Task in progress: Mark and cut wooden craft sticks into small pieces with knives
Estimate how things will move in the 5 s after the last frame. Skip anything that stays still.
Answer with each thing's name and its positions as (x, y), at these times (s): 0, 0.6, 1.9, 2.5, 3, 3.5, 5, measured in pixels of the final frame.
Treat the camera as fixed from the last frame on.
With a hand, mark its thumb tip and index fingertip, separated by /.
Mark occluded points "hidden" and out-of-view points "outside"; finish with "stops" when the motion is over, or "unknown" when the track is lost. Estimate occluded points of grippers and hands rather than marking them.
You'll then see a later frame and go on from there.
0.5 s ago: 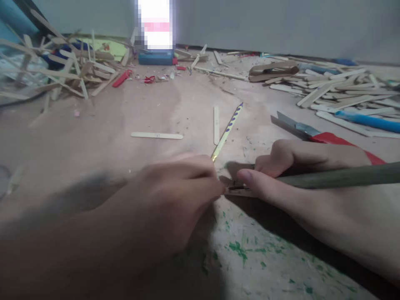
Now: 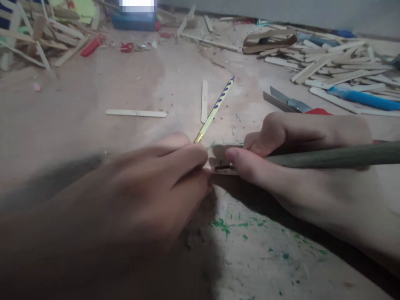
left hand: (200, 192)/(204, 188) (194, 190)/(200, 187) (199, 187)/(195, 200) (204, 182)/(198, 195) (204, 182)/(198, 195) (203, 179)/(197, 195) (202, 181)/(197, 199)
right hand: (227, 154)/(266, 176) (231, 154)/(276, 174) (240, 154)/(286, 173) (230, 150)/(264, 177) (229, 150)/(265, 176) (226, 148)/(260, 174) (220, 150)/(262, 177)

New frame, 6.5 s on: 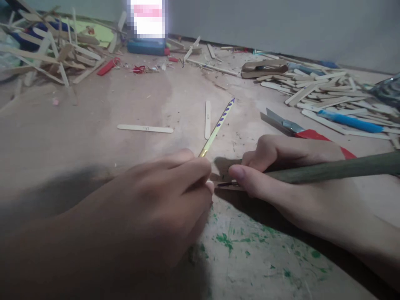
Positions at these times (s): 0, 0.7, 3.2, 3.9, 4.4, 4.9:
craft knife with gray-green handle: (311, 173) (312, 179) (329, 184) (342, 156) (315, 162) (321, 154)
wooden craft stick: (223, 187) (223, 187) (225, 185) (227, 186) (229, 174) (241, 173)
left hand: (201, 198)/(202, 210) (207, 195)/(202, 206) (208, 202)/(208, 210) (205, 203)/(195, 213) (203, 191)/(213, 175) (219, 217)/(225, 184)
right hand: (223, 172)/(268, 191) (229, 176)/(277, 193) (239, 177)/(292, 193) (247, 152)/(286, 175) (240, 152)/(273, 178) (251, 142)/(279, 168)

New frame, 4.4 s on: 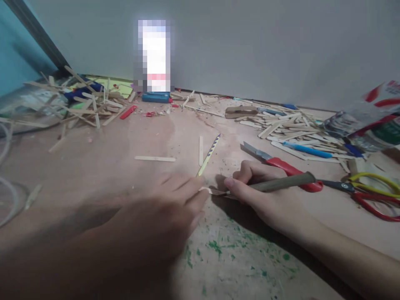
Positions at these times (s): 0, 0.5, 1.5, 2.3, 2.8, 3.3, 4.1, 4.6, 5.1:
craft knife with gray-green handle: (267, 185) (273, 180) (273, 182) (275, 183) (276, 185) (268, 178) (269, 176) (269, 177) (274, 181)
wooden craft stick: (220, 193) (228, 193) (226, 201) (224, 202) (219, 204) stops
left hand: (201, 207)/(209, 194) (213, 226)/(218, 201) (219, 263)/(224, 207) (237, 272)/(231, 206) (227, 264)/(223, 218) (222, 260)/(224, 216) (219, 259)/(226, 213) (219, 258)/(226, 213) (216, 250)/(224, 213)
right hand: (224, 178)/(247, 196) (232, 171)/(251, 188) (228, 171)/(249, 189) (228, 169)/(239, 174) (226, 173)/(248, 189) (226, 172)/(246, 193) (227, 173)/(247, 193) (228, 172)/(247, 192) (232, 178)/(251, 195)

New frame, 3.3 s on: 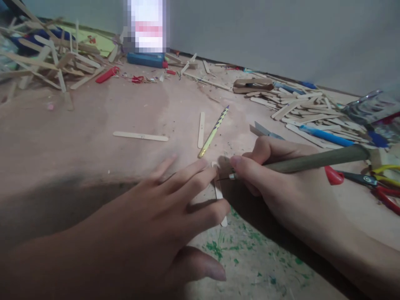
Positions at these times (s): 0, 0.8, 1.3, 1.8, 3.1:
craft knife with gray-green handle: (294, 165) (293, 163) (293, 164) (301, 169) (304, 176)
left hand: (220, 269)/(223, 210) (215, 265)/(226, 207) (215, 264)/(226, 207) (212, 253)/(224, 206) (214, 255)/(223, 207)
right hand: (232, 157)/(257, 185) (232, 158)/(259, 184) (233, 157)/(259, 183) (238, 164)/(265, 187) (235, 165)/(264, 194)

